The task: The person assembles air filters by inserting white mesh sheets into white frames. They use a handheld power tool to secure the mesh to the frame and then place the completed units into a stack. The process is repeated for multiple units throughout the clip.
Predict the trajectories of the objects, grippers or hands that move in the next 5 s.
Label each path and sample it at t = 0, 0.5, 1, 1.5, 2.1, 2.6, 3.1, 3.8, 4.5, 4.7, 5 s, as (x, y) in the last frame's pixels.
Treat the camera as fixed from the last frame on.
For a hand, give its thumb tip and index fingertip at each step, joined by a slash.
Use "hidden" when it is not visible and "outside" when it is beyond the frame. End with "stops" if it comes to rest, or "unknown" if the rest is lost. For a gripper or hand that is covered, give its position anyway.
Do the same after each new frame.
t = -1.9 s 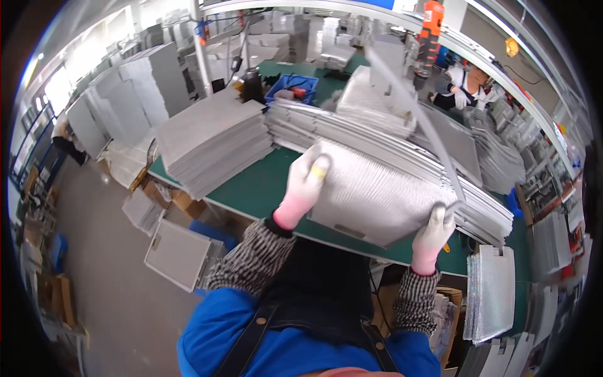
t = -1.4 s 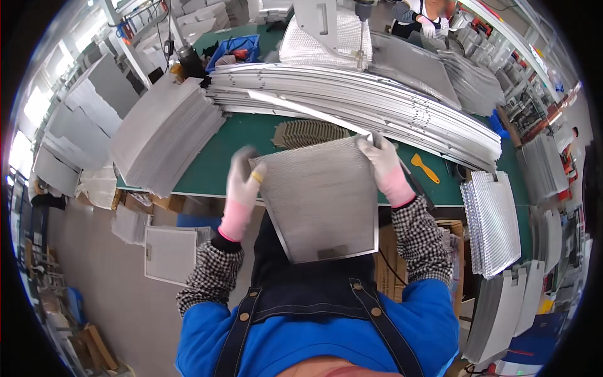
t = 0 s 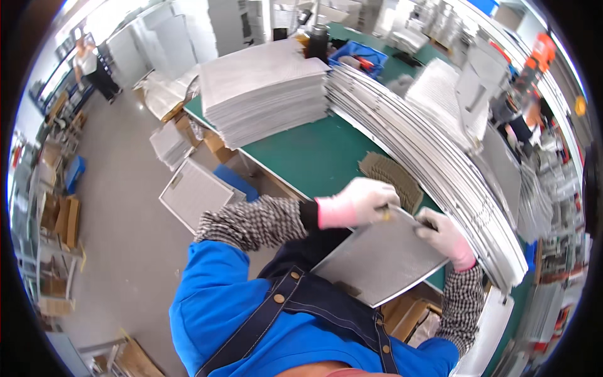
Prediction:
framed mesh filter panel: (379, 259) (383, 255) (383, 252) (371, 251) (394, 240) (349, 201) (397, 191) (408, 190) (388, 189) stops
small mallet with black handle: (449, 272) (449, 272) (449, 272) (449, 272) (449, 272) (449, 272) (464, 260) (478, 247) (374, 121) (370, 137) (369, 137)
left hand: (389, 215)/(390, 208) (383, 212)/(392, 195) (372, 200)/(381, 187) (357, 194)/(358, 197) (414, 169)/(400, 170) (336, 54)/(351, 81) (369, 134)/(360, 117) (370, 123)/(356, 125) (379, 135)/(353, 132) (380, 141)/(355, 137) (375, 136)/(350, 134)
right hand: (419, 234)/(417, 227) (415, 233)/(404, 210) (400, 222)/(396, 205) (377, 220)/(383, 202) (407, 196)/(415, 179) (421, 179)/(424, 162) (426, 187)/(431, 174) (493, 226)/(492, 220) (386, 132)/(381, 109) (389, 137)/(386, 119) (384, 144)/(384, 130)

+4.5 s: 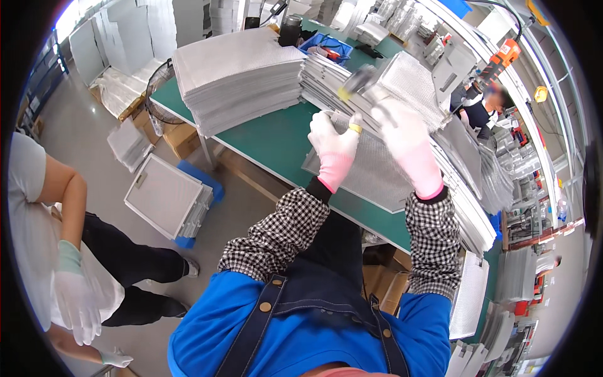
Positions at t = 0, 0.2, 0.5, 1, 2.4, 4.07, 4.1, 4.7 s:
framed mesh filter panel: (369, 168) (368, 172) (370, 171) (371, 171) (397, 183) (392, 188) stops
small mallet with black handle: (375, 102) (365, 117) (360, 118) (375, 107) (425, 238) stops
orange power screwdriver with gray feeder: (476, 74) (476, 74) (476, 74) (476, 74) (473, 78) (458, 71) (458, 69) (431, 67)
left hand: (360, 118)/(333, 116) (362, 123)/(336, 120) (358, 119)/(333, 117) (358, 114)/(335, 113) (381, 117)/(361, 119) (377, 134)/(366, 135) (377, 135)/(366, 135) (380, 148)/(373, 140)
right hand: (378, 113)/(373, 93) (377, 118)/(373, 103) (370, 125)/(369, 113) (380, 111)/(376, 95) (484, 61)/(480, 57) (480, 45)/(480, 36) (476, 44)/(482, 35) (419, 54)/(423, 38)

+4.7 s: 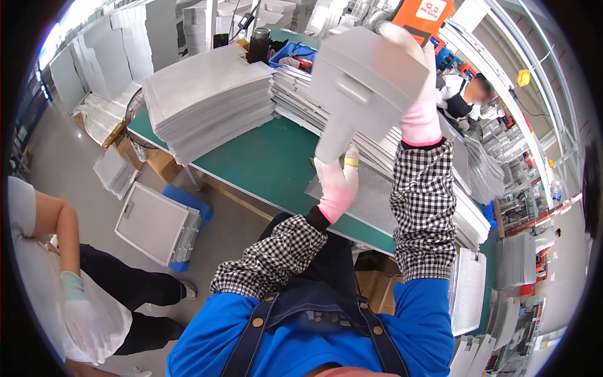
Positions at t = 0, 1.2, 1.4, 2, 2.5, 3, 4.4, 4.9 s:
framed mesh filter panel: (369, 196) (346, 173) (339, 169) (300, 141) (294, 131) (282, 168) (334, 207) (365, 213)
orange power screwdriver with gray feeder: (386, 66) (471, 96) (473, 95) (464, 98) (471, 103) (464, 100) (462, 113) (471, 123)
left hand: (353, 154)/(345, 147) (280, 136)/(285, 133) (261, 143)/(266, 138) (221, 128)/(225, 124) (203, 137)/(213, 131) (208, 132)/(214, 124) (346, 167)/(348, 156) (357, 187)/(368, 172)
right hand: (377, 53)/(379, 35) (486, 68)/(485, 75) (488, 70)/(484, 77) (480, 70)/(475, 68) (477, 71)/(471, 71) (474, 67)/(470, 76) (462, 89)/(463, 73) (473, 71)/(453, 73)

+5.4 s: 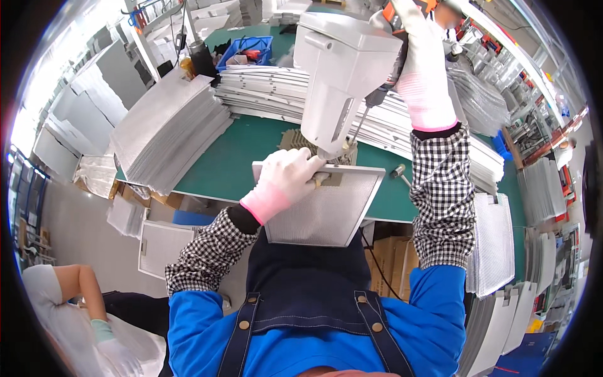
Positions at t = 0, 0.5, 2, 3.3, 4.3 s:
framed mesh filter panel: (318, 204) (324, 209) (307, 196) (169, 255) (171, 260)
orange power screwdriver with gray feeder: (369, 68) (344, 79) (357, 53) (448, 72) (333, 5)
left hand: (323, 178)/(316, 164) (326, 187)/(324, 162) (267, 219)/(267, 207) (173, 283)/(173, 286) (177, 296)/(180, 293)
right hand: outside/(377, 7) (370, 2)/(346, 20) (408, 21)/(386, 17) (495, 98)/(493, 88) (412, 201)/(423, 193)

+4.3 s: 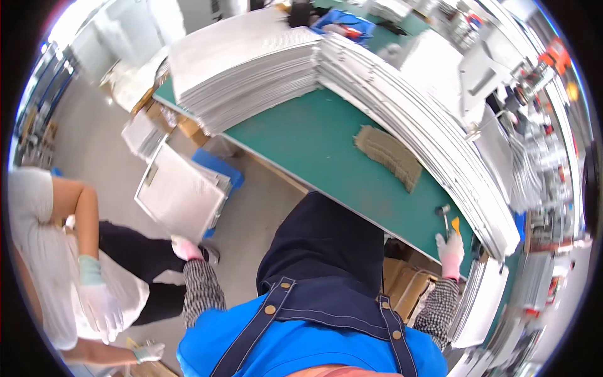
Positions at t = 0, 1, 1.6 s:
framed mesh filter panel: (181, 195) (282, 199) (280, 197)
small mallet with black handle: (447, 227) (393, 183) (375, 182)
left hand: (173, 234)/(177, 232) (221, 196)/(216, 197) (222, 195)/(216, 197)
right hand: (440, 237)/(451, 233) (386, 191)/(388, 169) (372, 190)/(373, 169)

